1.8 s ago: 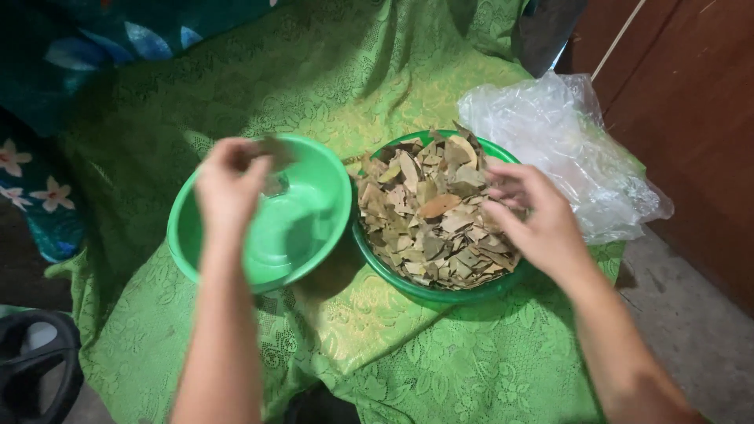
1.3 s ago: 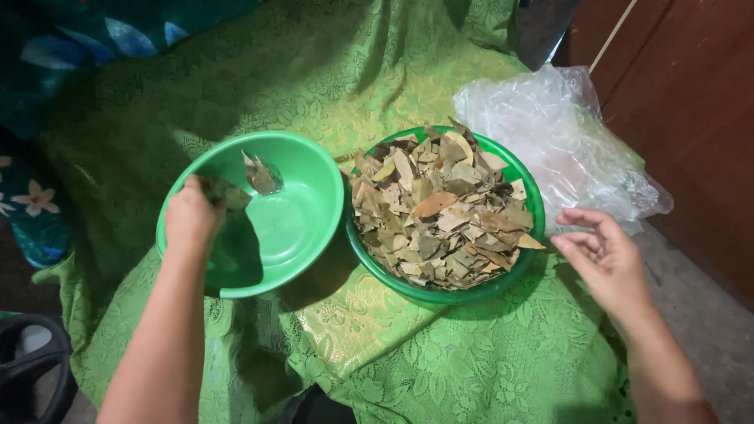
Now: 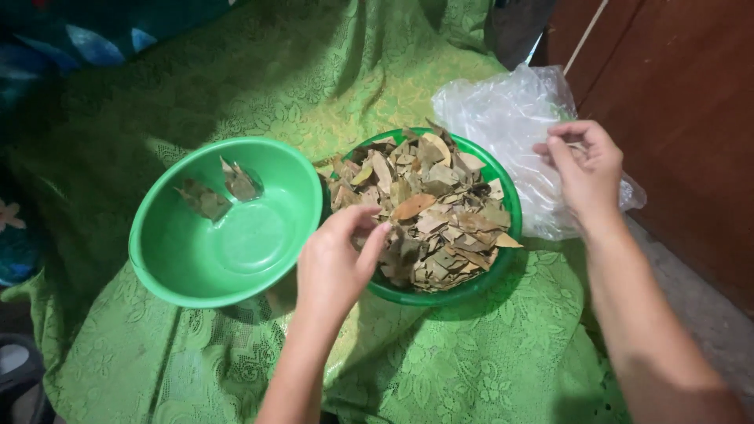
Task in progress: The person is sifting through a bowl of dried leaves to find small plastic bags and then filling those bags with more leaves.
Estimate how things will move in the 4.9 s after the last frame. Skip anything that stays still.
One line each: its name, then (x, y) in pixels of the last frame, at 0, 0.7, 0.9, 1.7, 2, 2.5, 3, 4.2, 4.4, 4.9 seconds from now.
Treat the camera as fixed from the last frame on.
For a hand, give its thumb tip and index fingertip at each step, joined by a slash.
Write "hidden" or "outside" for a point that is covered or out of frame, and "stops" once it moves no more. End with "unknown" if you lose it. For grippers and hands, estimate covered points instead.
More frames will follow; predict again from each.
small clear plastic bag: (563, 146) (380, 173) (369, 167) (390, 188) (390, 194) (400, 195) (400, 195) (382, 189) (365, 186) (371, 196)
orange-brown dried leaf: (413, 206) (413, 206) (403, 208) (438, 181) (444, 182) (409, 187) (401, 188) (375, 181) (364, 174) (380, 190)
left hand: (392, 230)/(383, 211) (360, 175)/(362, 169) (355, 171)/(355, 167) (378, 183)/(381, 179) (379, 182)/(382, 179) (390, 188)/(391, 181) (394, 191)/(395, 183) (366, 181)/(365, 175) (352, 183)/(354, 178) (358, 188)/(362, 173)
right hand: (549, 142)/(550, 132) (416, 184)/(411, 181) (413, 206)/(415, 194) (455, 176)/(450, 166) (461, 173)/(458, 165) (431, 188)/(426, 177) (418, 181)/(432, 147) (440, 182)/(451, 167) (409, 224)/(407, 210) (447, 174)/(453, 160)

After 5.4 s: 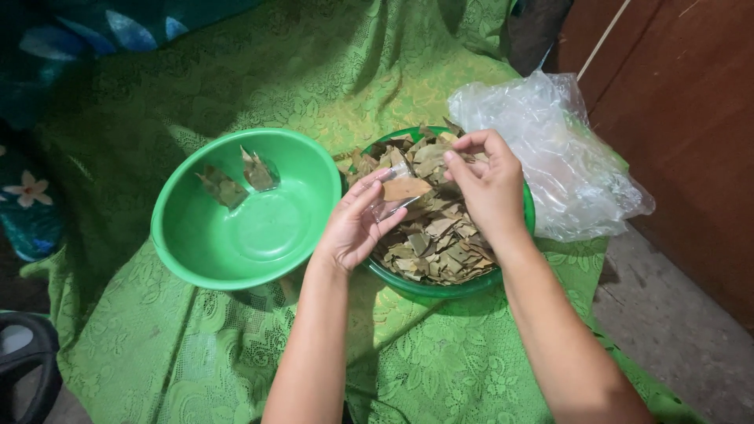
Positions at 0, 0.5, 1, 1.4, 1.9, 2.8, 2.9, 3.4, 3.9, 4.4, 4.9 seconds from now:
pale green dried leaf: (437, 165) (434, 165) (432, 164) (428, 165) (426, 170) (417, 175) (411, 175) hidden hidden hidden hidden
olive dried leaf: hidden hidden hidden hidden hidden hidden hidden hidden hidden (437, 183) (447, 171)
right hand: (449, 158)/(457, 147) (446, 159)/(453, 158) (450, 156)/(454, 156) (441, 159)/(444, 148) (437, 156)/(431, 146) (423, 173)/(428, 160) (418, 178)/(424, 168) (417, 181)/(418, 158) (440, 179)/(432, 163) (443, 188)/(450, 182) (456, 169)/(475, 155)

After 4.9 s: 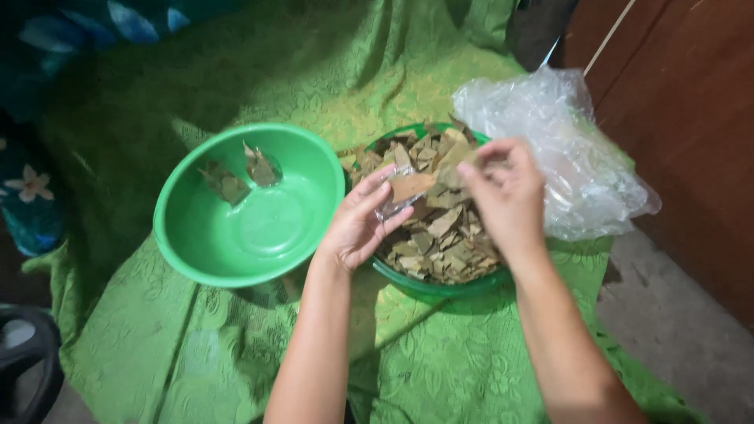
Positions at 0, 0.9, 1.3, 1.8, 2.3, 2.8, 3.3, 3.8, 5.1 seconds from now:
olive dried leaf: (454, 168) (410, 190) hidden hidden hidden hidden hidden hidden hidden
pale olive dried leaf: hidden hidden hidden hidden hidden (427, 174) (431, 157) (411, 173) hidden
right hand: (462, 167)/(482, 152) (415, 187)/(415, 165) (430, 194)/(424, 184) (447, 179)/(443, 169) (427, 164)/(428, 163) (420, 176)/(421, 163) (450, 139)/(457, 135) (423, 156)/(432, 153) (427, 221)/(427, 204)

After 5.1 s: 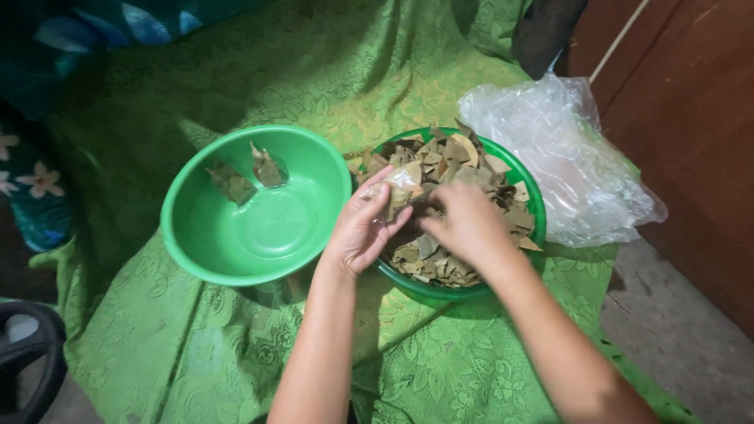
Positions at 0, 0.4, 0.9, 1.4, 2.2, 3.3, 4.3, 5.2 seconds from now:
brown dried leaf: hidden (442, 176) (455, 172) (438, 179) (428, 177) (443, 174) (428, 180) (414, 189)
left hand: (389, 185)/(392, 167) (389, 186)/(392, 167) (393, 187)/(396, 169) (399, 190)/(404, 171) (404, 189)/(409, 171) (398, 190)/(399, 169) (403, 188)/(407, 169) (404, 188)/(408, 168)
right hand: (431, 224)/(432, 208) (450, 188)/(456, 179) (467, 170)/(474, 168) (451, 175)/(457, 160) (444, 173)/(451, 166) (466, 169)/(473, 164) (440, 171)/(444, 168) (431, 183)/(425, 178)

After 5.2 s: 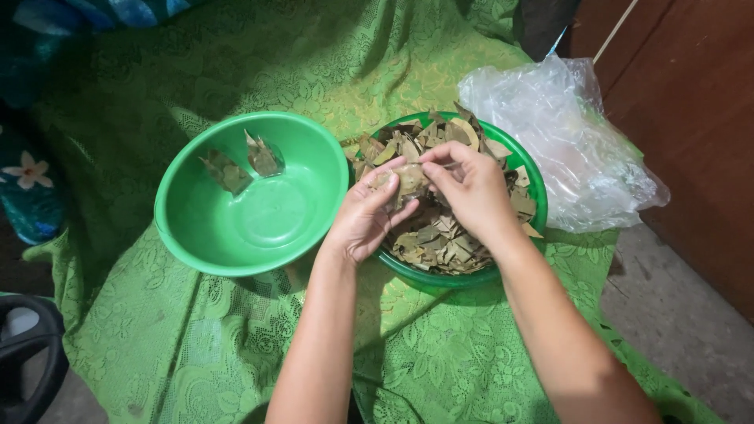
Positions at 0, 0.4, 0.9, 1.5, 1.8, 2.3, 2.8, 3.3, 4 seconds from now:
small clear plastic bag: (405, 184) (405, 189) (415, 179) (396, 165) (402, 173) (409, 177) (409, 178) (399, 180) (396, 172)
grey-green dried leaf: hidden hidden hidden hidden (458, 162) (437, 163) (420, 176) hidden hidden
left hand: (403, 175)/(407, 155) (401, 177)/(399, 155) (411, 176)/(409, 154) (379, 169)/(381, 150) (388, 168)/(389, 149) (399, 174)/(395, 154) (402, 174)/(398, 153) (398, 173)/(395, 154) (386, 170)/(383, 149)
right hand: (430, 170)/(424, 165) (435, 188)/(418, 159) (441, 168)/(452, 164) (430, 199)/(421, 177) (467, 163)/(472, 135) (453, 165)/(466, 160) (441, 173)/(452, 167) (420, 183)/(419, 182) (453, 176)/(445, 164)

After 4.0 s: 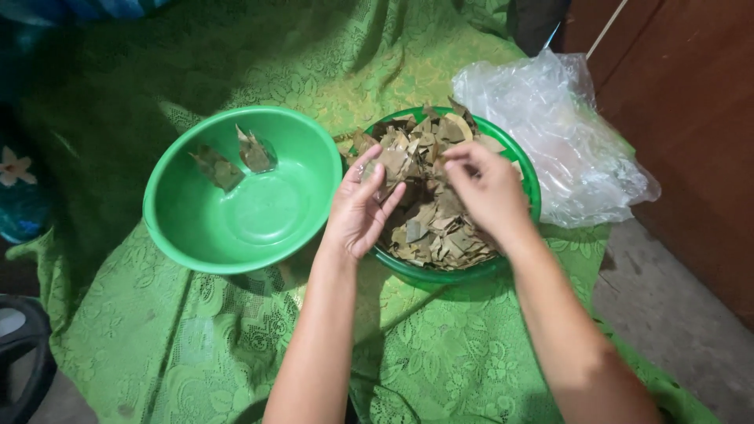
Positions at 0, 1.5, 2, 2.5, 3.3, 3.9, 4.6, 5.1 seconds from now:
small clear plastic bag: (392, 166) (407, 176) (403, 175) (406, 175) (410, 179) (404, 182) (193, 190) (213, 196)
small tan dried leaf: hidden (434, 153) (441, 166) (438, 159) (431, 177) hidden hidden hidden
left hand: (382, 164)/(379, 143) (404, 171)/(402, 150) (400, 171)/(399, 148) (402, 170)/(400, 150) (405, 174)/(405, 152) (414, 184)/(404, 155) (182, 186)/(164, 164) (193, 188)/(181, 182)
right hand: (449, 170)/(442, 158) (443, 142)/(453, 135) (455, 149)/(463, 140) (452, 139)/(460, 134) (434, 163)/(438, 139) (422, 172)/(421, 160) (580, 230)/(584, 212) (590, 273)/(588, 256)

